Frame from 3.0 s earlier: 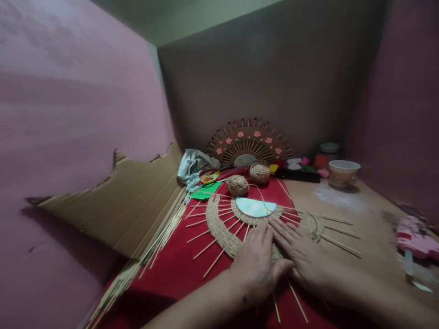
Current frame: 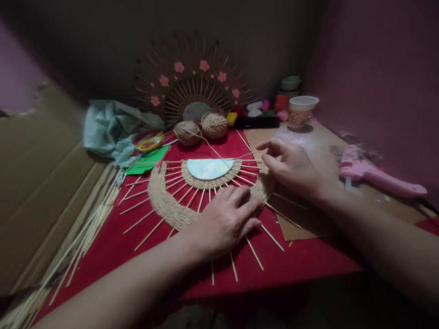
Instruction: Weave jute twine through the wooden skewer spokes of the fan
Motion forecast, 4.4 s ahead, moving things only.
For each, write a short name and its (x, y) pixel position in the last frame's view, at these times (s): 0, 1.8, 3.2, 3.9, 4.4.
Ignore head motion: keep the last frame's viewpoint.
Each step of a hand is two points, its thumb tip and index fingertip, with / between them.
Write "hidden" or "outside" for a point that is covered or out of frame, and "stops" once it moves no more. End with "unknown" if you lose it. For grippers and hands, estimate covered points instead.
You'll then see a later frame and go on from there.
strand of jute twine: (223, 159) hidden (302, 152) (308, 158) (299, 141)
left hand: (259, 221)/(265, 201) (257, 221)/(267, 199) (260, 222)/(273, 204) stops

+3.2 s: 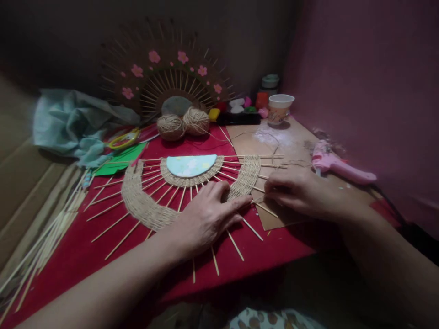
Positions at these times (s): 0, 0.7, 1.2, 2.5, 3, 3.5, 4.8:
strand of jute twine: (273, 146) (277, 153) (269, 139) (258, 135) (278, 137) (276, 138) (250, 134)
left hand: (241, 217)/(253, 199) (238, 215)/(251, 198) (237, 213)/(251, 197) (256, 186)/(264, 175) (253, 186)/(266, 174) (254, 187)/(267, 175) (251, 185)/(260, 170)
right hand: (270, 192)/(271, 199) (291, 190)/(293, 198) (277, 163)/(276, 170) (271, 159)/(268, 161) (295, 161)/(286, 163) (298, 162)/(293, 168) (264, 144)/(264, 144)

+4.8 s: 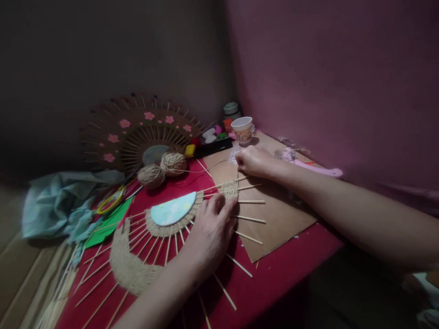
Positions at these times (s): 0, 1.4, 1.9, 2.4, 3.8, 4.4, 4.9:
half-woven skewer fan with pale blue center: (176, 236) (165, 226) (167, 230) (162, 228) (171, 243) stops
strand of jute twine: (223, 161) (232, 158) (233, 169) (233, 174) (212, 179) (208, 174) (208, 199)
left hand: (231, 215)/(236, 198) (228, 165)/(226, 164) (226, 171)/(226, 171) (222, 163)/(220, 162) (227, 195)/(225, 202) (217, 210)/(218, 217) (212, 206)/(207, 210)
right hand: (238, 166)/(239, 165) (240, 164)/(246, 165) (254, 171)/(249, 172) (256, 188)/(252, 189) (224, 175)/(232, 172) (233, 158)/(221, 141) (229, 205)/(225, 209)

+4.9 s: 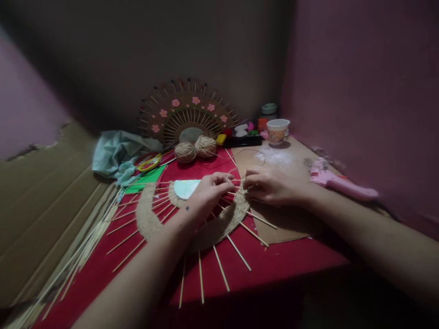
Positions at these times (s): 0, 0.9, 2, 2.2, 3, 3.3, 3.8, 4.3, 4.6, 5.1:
strand of jute twine: (235, 180) (229, 183) (228, 192) (228, 193) (235, 219) (235, 218) (234, 218) (236, 215) stops
left hand: (238, 186)/(232, 188) (232, 205)/(228, 208) (236, 216)/(232, 224) (237, 218)/(234, 225) (244, 238)/(243, 240) (242, 239)/(243, 240) (241, 239)/(241, 240) (237, 236)/(238, 239) (235, 230)/(239, 234) (235, 239)/(243, 244)
right hand: (251, 191)/(246, 193) (255, 177)/(249, 181) (252, 183)/(247, 187) (250, 197)/(249, 205) (254, 198)/(250, 207) (258, 189)/(251, 199) (263, 191)/(249, 203) (263, 196)/(251, 209) (259, 197)/(246, 207) (261, 199)/(245, 206)

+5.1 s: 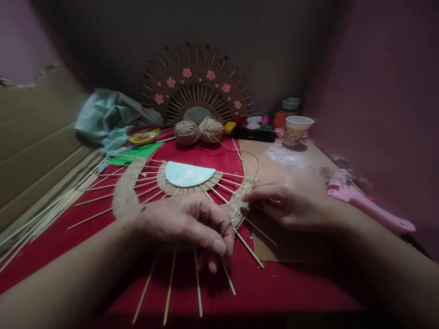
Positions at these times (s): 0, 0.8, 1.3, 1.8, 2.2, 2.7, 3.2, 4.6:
half-woven skewer fan with pale blue center: (187, 196) (186, 195) (187, 197) (193, 201) (198, 201) (199, 201) (201, 202) (192, 204)
strand of jute twine: (233, 218) (237, 232) (229, 212) (250, 245) (255, 255) (256, 250) (238, 235) hidden
left hand: (226, 251)/(235, 259) (233, 228)/(237, 229) (234, 247)/(241, 246) (269, 307)/(289, 318) (281, 307)/(299, 320) (278, 297)/(293, 300) (256, 268)/(258, 293) unknown
right hand: (266, 203)/(245, 208) (259, 216)/(245, 224) (259, 223)/(250, 237) (259, 223)/(257, 237) (258, 240)/(262, 236) unknown

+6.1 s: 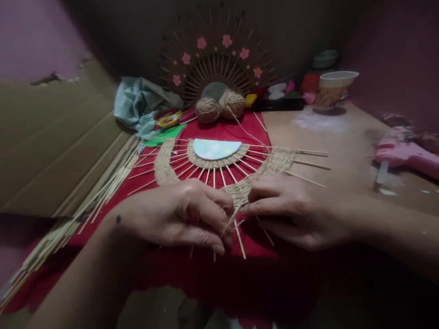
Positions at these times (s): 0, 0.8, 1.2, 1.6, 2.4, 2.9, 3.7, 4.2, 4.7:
half-woven skewer fan with pale blue center: (216, 170) (215, 174) (214, 174) (213, 173) (203, 178) stops
strand of jute twine: (232, 218) (245, 238) (226, 229) (213, 196) (197, 207) (184, 225) (181, 245) (174, 191) (170, 185)
left hand: (225, 250)/(238, 261) (218, 282)/(226, 298) (210, 229)/(203, 240) (196, 211)/(198, 216) (178, 206)/(178, 212) (171, 226)/(174, 232) (162, 270)/(169, 282) (161, 212)/(165, 219) (158, 210)/(161, 214)
right hand: (264, 220)/(244, 226) (259, 232)/(256, 240) (258, 230)/(250, 236) (262, 199)/(257, 205) (222, 209)/(221, 220) (206, 216)/(205, 224) (211, 219)/(204, 228) (216, 218)/(203, 220) (207, 219)/(188, 220)

